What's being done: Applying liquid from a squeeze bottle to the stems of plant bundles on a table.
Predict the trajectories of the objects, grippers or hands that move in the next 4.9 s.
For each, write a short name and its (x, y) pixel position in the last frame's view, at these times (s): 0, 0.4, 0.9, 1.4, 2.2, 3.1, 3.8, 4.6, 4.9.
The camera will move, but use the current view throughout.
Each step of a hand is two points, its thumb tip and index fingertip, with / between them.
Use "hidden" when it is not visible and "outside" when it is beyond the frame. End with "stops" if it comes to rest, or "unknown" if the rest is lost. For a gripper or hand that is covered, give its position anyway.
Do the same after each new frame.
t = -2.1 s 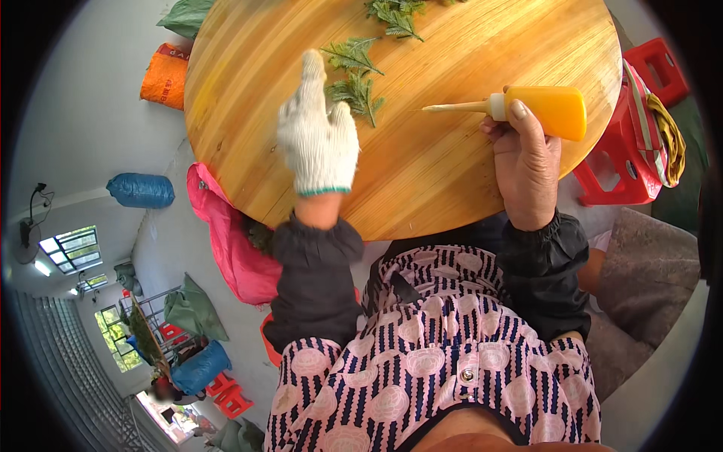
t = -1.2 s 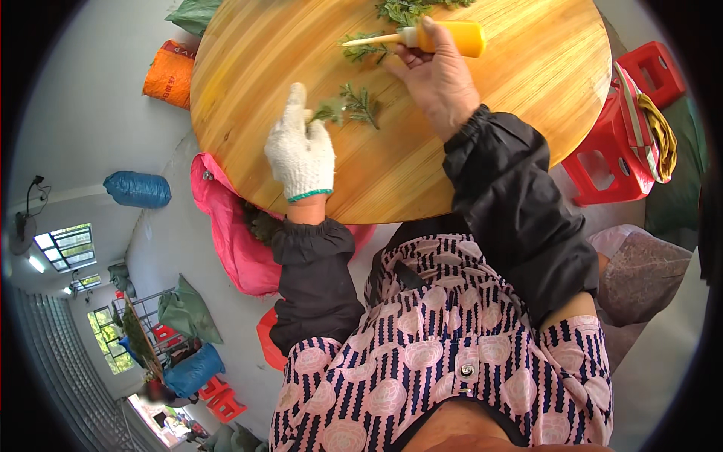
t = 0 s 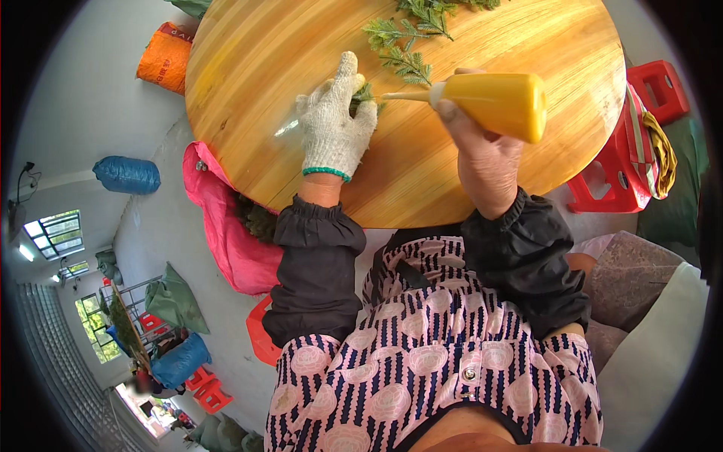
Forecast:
yellow squeeze bottle: (491, 103) (484, 121) (458, 82) (457, 91) (467, 102) (476, 115) (489, 128) (542, 124) (554, 116)
green plant sprig: (361, 98) (373, 93) (378, 95) (376, 95) (376, 96) (383, 99) (375, 99) hidden hidden
left hand: (363, 102)/(350, 58) (384, 101)/(354, 56) (393, 109)/(354, 58) (389, 109)/(355, 60) (387, 112)/(361, 62) (393, 120)/(367, 62) (382, 120)/(362, 67) (239, 202)/(228, 181) (369, 66)/(346, 38)
right hand: (443, 102)/(456, 79) (412, 129)/(422, 115) (407, 101)/(415, 69) (407, 109)/(415, 74) (413, 120)/(421, 87) (419, 129)/(429, 97) (432, 140)/(438, 119) (517, 115)/(520, 102) (522, 100)/(523, 87)

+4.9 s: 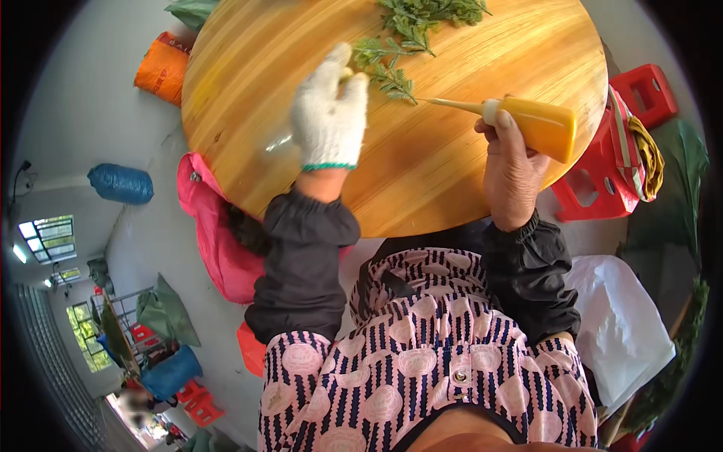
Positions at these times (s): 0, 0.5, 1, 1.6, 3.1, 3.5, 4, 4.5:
yellow squeeze bottle: (533, 125) (476, 71) (476, 75) (478, 80) (492, 113) (499, 122) (526, 133) (542, 119)
green plant sprig: (392, 82) (398, 88) (400, 88) (400, 89) (400, 89) (399, 87) (402, 91) (275, 182)
left hand: (361, 83)/(340, 56) (397, 90)/(369, 49) (399, 92)/(370, 45) (398, 99)/(377, 52) (397, 94)/(383, 54) (395, 94)/(383, 54) (390, 90)/(386, 53) (269, 194)/(258, 175)
right hand: (502, 112)/(503, 100) (423, 88)/(435, 58) (427, 87)/(437, 64) (432, 91)/(436, 75) (440, 119)/(450, 101) (445, 125)/(455, 109) (483, 126)/(491, 106) (523, 104)/(521, 97)

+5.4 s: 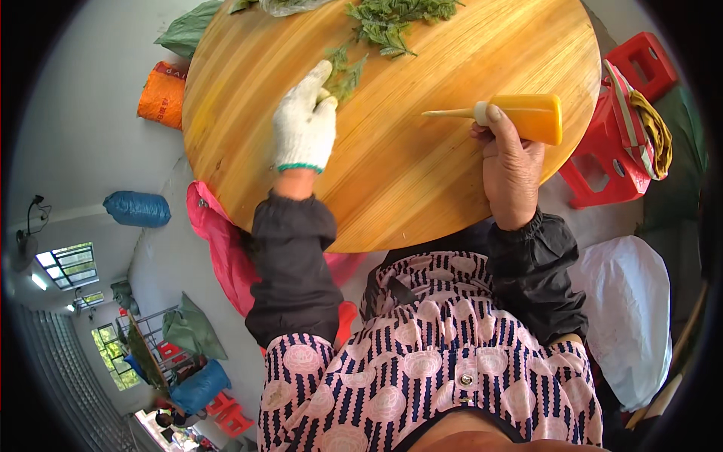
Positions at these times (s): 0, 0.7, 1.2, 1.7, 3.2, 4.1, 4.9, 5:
yellow squeeze bottle: (523, 118) (526, 118) (442, 96) (436, 100) (469, 136) (511, 114) (513, 125) (511, 125)
green plant sprig: (348, 77) (352, 125) (362, 122) (370, 120) (368, 121) (265, 203) hidden hidden
green plant sprig: (337, 56) (337, 56) (337, 56) (337, 56) (337, 56) (337, 56) (340, 59) (337, 73)
left hand: (324, 104)/(321, 70) (355, 122)/(324, 99) (368, 130)/(335, 98) (380, 128)/(348, 96) (364, 130)/(351, 101) (262, 206)/(255, 190) (332, 77)/(316, 52) (323, 92)/(319, 66)
right hand: (493, 107)/(489, 104) (503, 109)/(497, 103) (390, 129)/(398, 92) (388, 129)/(396, 105) (419, 153)/(424, 129) (493, 106)/(489, 96) (488, 118)/(480, 113) (487, 119)/(480, 114)

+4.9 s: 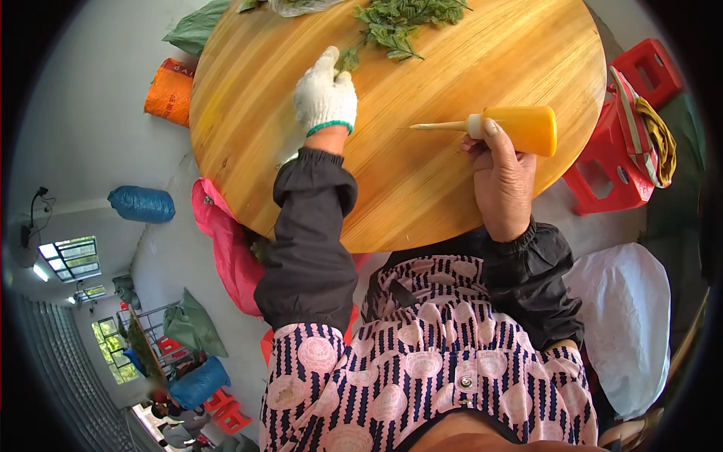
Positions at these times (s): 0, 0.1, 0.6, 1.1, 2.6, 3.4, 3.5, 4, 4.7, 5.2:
yellow squeeze bottle: (516, 129) (515, 129) (517, 129) (447, 90) (450, 113) (464, 124) (470, 125) (521, 121) (542, 135) (544, 133)
green plant sprig: (348, 60) (344, 73) (354, 120) (362, 119) (367, 115) (367, 113) (367, 114) (285, 186) hidden hidden
green plant sprig: (399, 44) (399, 44) (399, 44) (399, 44) (399, 44) (399, 44) (399, 44) (399, 44) (399, 44) (361, 131)
left hand: (340, 77)/(325, 52) (331, 92)/(328, 66) (328, 117)/(302, 89) (364, 128)/(339, 96) (365, 125)/(346, 93) (364, 119)/(349, 90) (362, 119)/(351, 92) (283, 192)/(264, 170) (387, 62)/(358, 36) (346, 147)/(324, 114)
right hand: (491, 122)/(485, 117) (491, 123)/(484, 117) (491, 122)/(483, 114) (396, 111)/(404, 90) (400, 137)/(408, 102) (409, 148)/(419, 112) (415, 146)/(427, 110) (501, 113)/(494, 105) (522, 124)/(519, 116) (523, 123)/(517, 115)

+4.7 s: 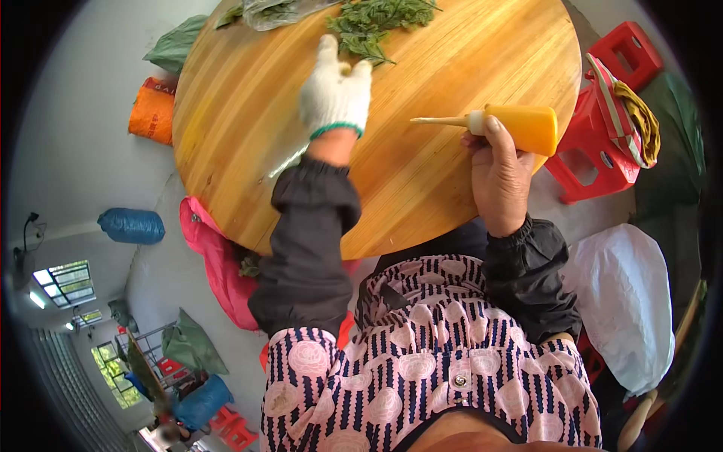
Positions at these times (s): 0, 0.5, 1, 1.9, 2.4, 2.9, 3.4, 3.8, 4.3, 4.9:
yellow squeeze bottle: (517, 128) (520, 126) (501, 124) (505, 131) (422, 113) (413, 106) (422, 113) (432, 116) (432, 121) (445, 130)
green plant sprig: (366, 47) (336, 140) (343, 136) (350, 137) (343, 134) stops
left hand: (360, 69)/(329, 45) (325, 157)/(301, 126) (337, 142)/(312, 112) (344, 132)/(320, 99) (354, 138)/(317, 109) (354, 140)/(321, 110) (359, 143)/(328, 112) (353, 142)/(330, 111) stops
right hand: (496, 119)/(493, 111) (498, 118)/(490, 110) (467, 122)/(463, 108) (449, 136)/(465, 96) (371, 146)/(378, 102) (370, 142)/(373, 104) (375, 148)/(380, 111) (383, 148)/(386, 113) (382, 153)/(385, 119) (394, 158)/(397, 129)

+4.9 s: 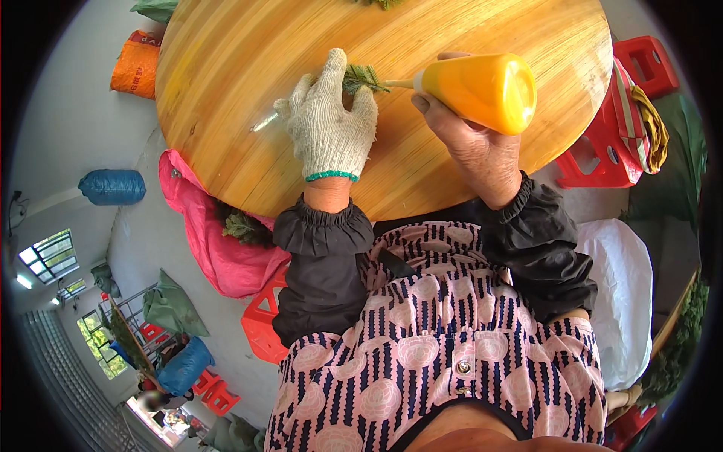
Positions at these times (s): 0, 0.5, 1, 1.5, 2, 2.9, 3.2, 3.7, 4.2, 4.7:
yellow squeeze bottle: (479, 90) (487, 103) (535, 96) (531, 87) (519, 82) (558, 87) stops
green plant sprig: hidden hidden hidden hidden hidden hidden hidden (363, 17) (443, 13) (443, 13)
left hand: (358, 90)/(342, 57) (357, 89)/(339, 56) (348, 88)/(345, 61) (209, 228)/(203, 216) (221, 200)/(216, 202) (214, 212)/(206, 203) (355, 16)/outside (333, 62)/(332, 34) (311, 65)/(295, 34) (336, 59)/(337, 26)
right hand: (416, 112)/(425, 80) (427, 115)/(442, 79) (509, 87)/(507, 72) (509, 76)/(502, 65) (504, 74)/(499, 65) (535, 74)/(524, 67) (545, 75)/(535, 69) (543, 72)/(529, 66) (548, 72)/(535, 66) (550, 71)/(536, 64)

